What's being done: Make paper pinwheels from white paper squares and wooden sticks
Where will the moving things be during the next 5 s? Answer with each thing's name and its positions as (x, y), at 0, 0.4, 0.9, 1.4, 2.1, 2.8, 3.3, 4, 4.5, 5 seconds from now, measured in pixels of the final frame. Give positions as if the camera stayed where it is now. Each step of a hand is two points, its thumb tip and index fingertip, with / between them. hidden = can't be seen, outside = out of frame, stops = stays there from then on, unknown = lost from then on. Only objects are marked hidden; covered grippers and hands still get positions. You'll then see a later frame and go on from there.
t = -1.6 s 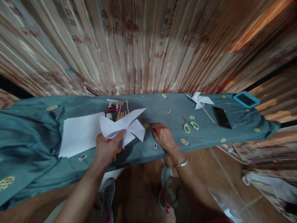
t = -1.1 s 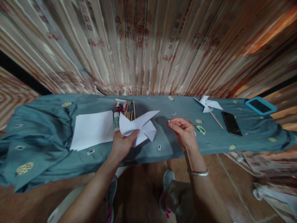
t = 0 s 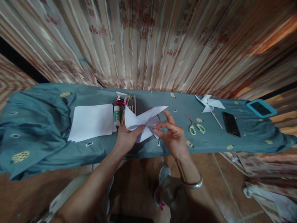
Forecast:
white paper pinwheel: (144, 124) (146, 127) (147, 128) (146, 128) (147, 128) (146, 126) (146, 127) (149, 131) stops
small metal thumbtack: (153, 128) (148, 130) stops
left hand: (145, 126)/(142, 124) (146, 130)/(145, 128) (147, 131)/(147, 128) (146, 131)/(146, 132) (146, 131)/(144, 133) (146, 132)/(145, 130) (146, 132)/(145, 130) (149, 134)/(148, 130) (147, 134)/(145, 132) (147, 132)/(144, 130)
right hand: (153, 129)/(154, 130) (149, 131)/(149, 133) (150, 132)/(150, 132) (149, 133)/(149, 132) (148, 132)/(150, 133) (148, 132)/(149, 132) (148, 131)/(152, 128) (151, 133)/(158, 114) stops

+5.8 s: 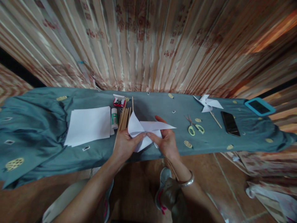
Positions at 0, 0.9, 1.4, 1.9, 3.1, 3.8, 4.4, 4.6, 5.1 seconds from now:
right hand: (147, 133)/(154, 118) (147, 134)/(151, 120) (147, 134)/(151, 121) (147, 134)/(150, 123) (149, 134)/(151, 123) (149, 134)/(152, 127) (149, 135)/(152, 129) (148, 135)/(151, 130) (147, 136)/(151, 132)

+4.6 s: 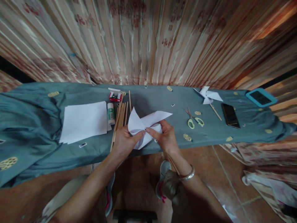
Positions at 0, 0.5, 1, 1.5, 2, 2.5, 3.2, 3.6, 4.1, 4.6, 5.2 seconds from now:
white paper pinwheel: (145, 127) (145, 128) (148, 125) (171, 119) (180, 119) (187, 117) (207, 134) (166, 145) (162, 149) (153, 158) (139, 169)
wooden stick: (130, 105) (130, 105) (130, 105) (130, 105) (150, 117) (149, 123) (194, 114) (177, 124) (164, 132) (165, 141) hidden
small metal thumbtack: (146, 129) (145, 130) (149, 127) (172, 121) (182, 120) (189, 119) hidden hidden hidden hidden hidden
left hand: (144, 131)/(143, 128) (143, 132)/(142, 129) (143, 131)/(143, 125) (133, 120)/(135, 112) (139, 130)/(145, 127) (147, 128)/(150, 130) (173, 115)/(173, 110) (162, 128)/(157, 125) (152, 138)/(152, 135) (151, 144)/(150, 144) (137, 143)/(139, 145)
right hand: (145, 129)/(149, 124) (145, 130)/(148, 126) (149, 127)/(153, 123) (173, 120)/(174, 116) (182, 120)/(183, 116) (191, 119)/(191, 116) (210, 129)/(204, 119) (173, 144)/(171, 136) (171, 148)/(168, 137) (169, 154)/(164, 140) (157, 161)/(150, 149)

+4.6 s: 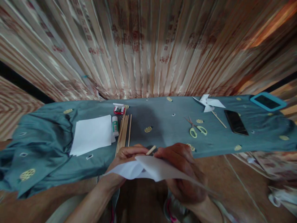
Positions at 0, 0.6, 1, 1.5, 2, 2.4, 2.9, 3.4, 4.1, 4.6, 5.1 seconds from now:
white paper pinwheel: (149, 168) (135, 177) (113, 177) (119, 182) (125, 170) (128, 183) (126, 177) (127, 180) (129, 189) (130, 184) (128, 177)
wooden stick: (148, 153) (133, 155) (112, 154) (110, 148) (124, 153) (121, 162) (128, 151) (130, 159) (131, 161) (130, 158) (130, 157)
left hand: (149, 155)/(150, 155) (137, 155)/(139, 156) (123, 151)/(128, 147) (120, 148)/(124, 146) (130, 158)/(133, 152) (132, 151)/(137, 146) (135, 150)/(139, 144) (135, 161)/(139, 158) (136, 164)/(139, 160) (136, 160)/(138, 157) (135, 159)/(136, 155)
right hand: (165, 164)/(157, 152) (152, 171)/(142, 159) (132, 166)/(120, 156) (135, 173)/(126, 159) (145, 161)/(138, 151) (145, 171)/(134, 160) (146, 164)/(138, 157) (151, 171)/(140, 160) (154, 185)/(140, 162) (146, 181)/(138, 161) (149, 169)/(137, 158)

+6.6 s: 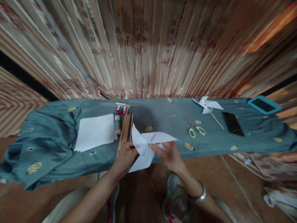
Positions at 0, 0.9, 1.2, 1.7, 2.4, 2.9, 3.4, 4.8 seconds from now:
white paper pinwheel: (148, 146) (149, 146) (150, 145) (151, 146) (154, 145) (153, 147) (152, 148) (150, 149)
left hand: (150, 148)/(148, 146) (149, 146)/(149, 146) (151, 147)/(151, 144) (153, 148)/(152, 146) (154, 150)/(153, 147) (151, 151)/(152, 150) (152, 152)/(152, 151) (151, 152)/(152, 153)
right hand: (150, 145)/(147, 144) (151, 145)/(149, 147) (152, 145)/(151, 150) (152, 145)/(151, 148) (155, 144)/(153, 144) (154, 145)/(151, 144) (153, 147)/(150, 146) (151, 148)/(148, 148)

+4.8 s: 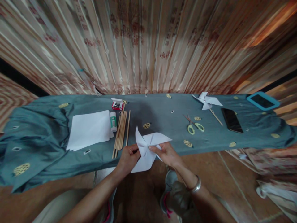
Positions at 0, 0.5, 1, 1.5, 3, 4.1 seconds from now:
white paper pinwheel: (148, 147) (147, 146) (147, 142) (148, 144) (143, 150) (148, 141)
small metal thumbtack: (149, 147) (148, 146) (147, 142) (149, 144) (144, 150) (148, 140)
left hand: (148, 150)/(150, 151) (147, 149)/(148, 152) (147, 147)/(147, 146) (145, 152)/(142, 161) (136, 158)/(139, 170) (146, 153)/(148, 155)
right hand: (149, 146)/(146, 146) (147, 146)/(145, 147) (148, 142)/(145, 140) (149, 143)/(146, 141) (143, 150)/(140, 151) (151, 143)/(150, 129)

